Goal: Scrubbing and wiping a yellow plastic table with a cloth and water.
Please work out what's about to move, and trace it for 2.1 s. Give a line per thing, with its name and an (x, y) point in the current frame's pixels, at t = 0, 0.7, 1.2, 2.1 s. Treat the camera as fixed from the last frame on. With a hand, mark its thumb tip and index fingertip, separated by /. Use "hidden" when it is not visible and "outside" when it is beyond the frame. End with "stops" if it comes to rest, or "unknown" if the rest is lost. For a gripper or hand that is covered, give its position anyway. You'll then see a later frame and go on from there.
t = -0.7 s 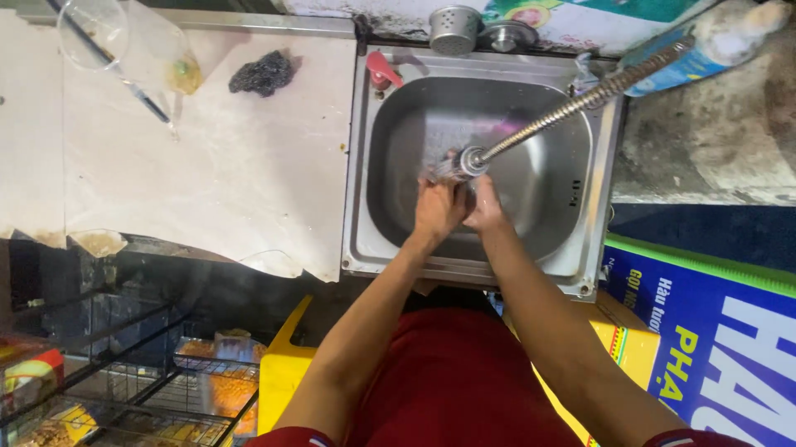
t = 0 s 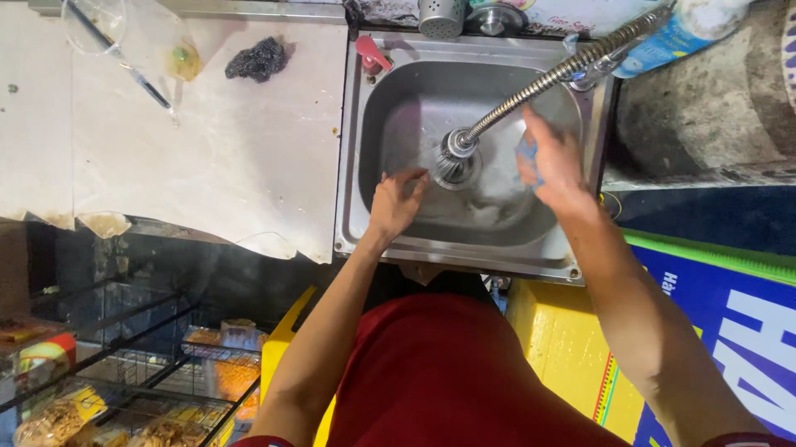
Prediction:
blue cloth: (527, 161) (374, 151) (322, 37) (322, 37)
left hand: (425, 179)/(424, 174) (286, 147)/(304, 126) (283, 146)/(312, 141) (440, 144)/(443, 150)
right hand: (532, 112)/(533, 146) (314, 137)/(328, 136) (372, 163)/(371, 171) (506, 116)/(512, 112)

